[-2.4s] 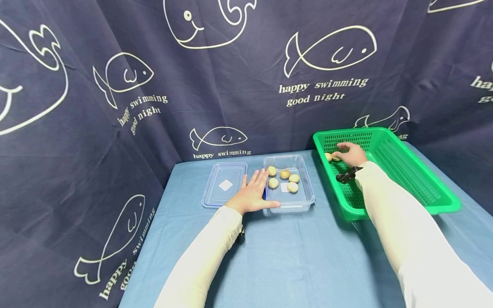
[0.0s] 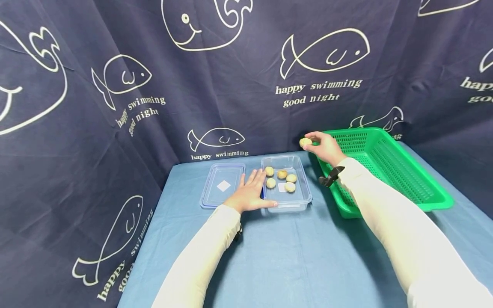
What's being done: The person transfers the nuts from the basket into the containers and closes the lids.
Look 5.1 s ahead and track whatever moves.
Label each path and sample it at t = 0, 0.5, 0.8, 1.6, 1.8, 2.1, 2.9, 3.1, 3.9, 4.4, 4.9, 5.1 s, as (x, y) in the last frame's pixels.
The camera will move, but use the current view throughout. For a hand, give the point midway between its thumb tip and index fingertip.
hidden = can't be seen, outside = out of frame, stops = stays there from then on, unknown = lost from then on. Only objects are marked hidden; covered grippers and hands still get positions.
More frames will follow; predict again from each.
pale round walnut: (306, 143) (291, 147) (287, 149) (277, 177) stops
pale round walnut: (325, 157) (325, 157) (325, 157) (325, 157) (325, 157) (325, 157) (324, 157) (324, 157) (325, 153) (323, 143) (310, 138) (303, 140)
right hand: (310, 141) (295, 146) (291, 147) (314, 136) (322, 136) (332, 139) (329, 152) (329, 154) (328, 153) (327, 143) (314, 137) (307, 138)

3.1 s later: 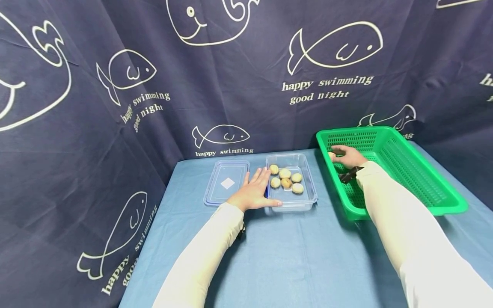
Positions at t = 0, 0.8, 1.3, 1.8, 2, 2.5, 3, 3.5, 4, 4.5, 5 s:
pale round walnut: (331, 156) (333, 153) (331, 142) (318, 137) (310, 138) (294, 144) (288, 148) (287, 175) stops
right hand: (336, 153) (336, 152) (335, 141) (322, 135) (314, 137) (299, 142) (293, 146) (292, 145) (303, 143) (309, 170) (310, 179)

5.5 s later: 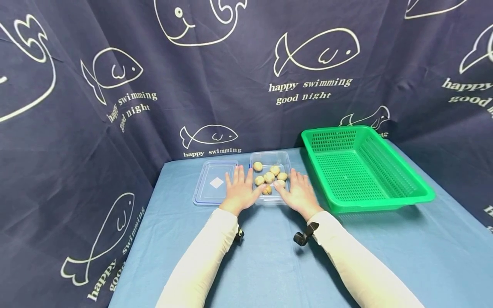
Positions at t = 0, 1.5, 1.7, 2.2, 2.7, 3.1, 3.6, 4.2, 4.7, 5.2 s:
clear blue-rimmed plastic lid: (216, 182) (216, 182) (217, 184) (217, 182) (221, 173) (233, 167) (249, 164) (256, 162) (258, 152) (260, 145)
left hand: (262, 177) (203, 165) (203, 165) (199, 164) (195, 151) (204, 146) (218, 143) (225, 141) (228, 134) (232, 128)
right hand: (289, 176) (230, 166) (232, 169) (235, 162) (244, 150) (261, 145) (279, 142) (286, 140) (290, 131) (296, 121)

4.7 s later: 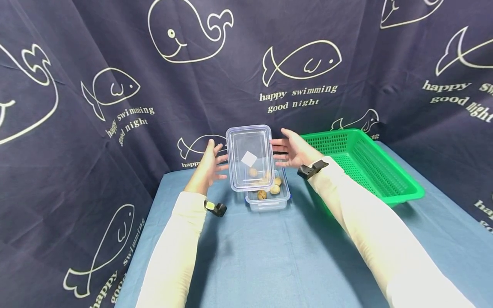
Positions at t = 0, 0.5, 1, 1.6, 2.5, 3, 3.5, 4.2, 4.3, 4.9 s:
clear blue-rimmed plastic lid: (250, 158) (252, 151) (256, 148) (259, 143) (261, 145) (261, 154) (264, 165) (265, 176) stops
left hand: (222, 142) (224, 136) (232, 135) (238, 135) (239, 141) (242, 151) (246, 162) (254, 183) (255, 184) (256, 176)
right hand: (280, 136) (285, 127) (286, 125) (287, 125) (286, 131) (285, 141) (287, 159) (284, 181) (284, 183) (283, 177)

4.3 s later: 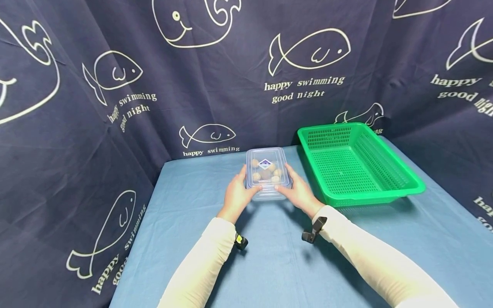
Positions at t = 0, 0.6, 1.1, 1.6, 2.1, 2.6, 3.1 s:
left hand: (257, 176) (259, 168) (260, 167) (261, 167) (255, 167) (251, 170) (251, 168)
right hand: (286, 175) (286, 169) (285, 167) (287, 165) (291, 166) (291, 167) (294, 164)

